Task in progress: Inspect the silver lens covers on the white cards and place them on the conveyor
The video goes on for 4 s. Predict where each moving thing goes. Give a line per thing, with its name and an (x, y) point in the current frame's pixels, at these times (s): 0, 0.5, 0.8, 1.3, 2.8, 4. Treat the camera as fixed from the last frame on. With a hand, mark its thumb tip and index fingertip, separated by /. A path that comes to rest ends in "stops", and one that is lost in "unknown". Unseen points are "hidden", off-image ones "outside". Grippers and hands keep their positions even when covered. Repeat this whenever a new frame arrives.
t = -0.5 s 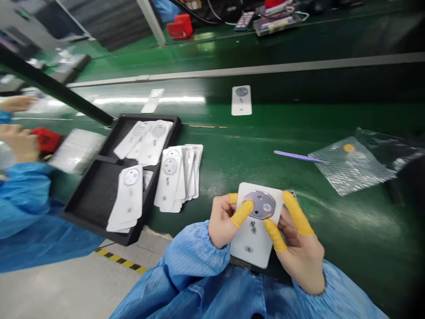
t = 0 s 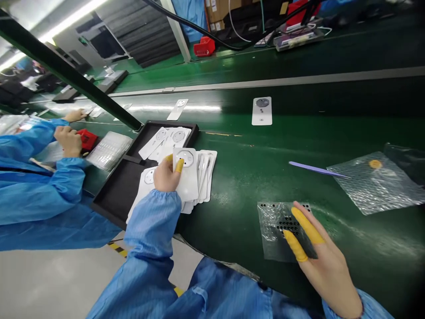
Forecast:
white card with silver lens cover: (186, 175) (196, 176) stops
white card with silver lens cover: (262, 111) (262, 111) (262, 111) (262, 111) (330, 96) (325, 243)
clear sheet with black dot stickers: (282, 230) (282, 230) (279, 227) (275, 230) (267, 215) (267, 215)
left hand: (186, 160)/(181, 156) (230, 207)/(220, 185) (288, 235)/(272, 212) (285, 230)/(269, 213) (320, 108)/(307, 108) (302, 275)/(316, 244)
right hand: (291, 236)/(296, 210) (293, 241)/(285, 225) (293, 244)/(290, 228) (301, 247)/(282, 235) (345, 234)/(338, 227) (323, 269)/(320, 245)

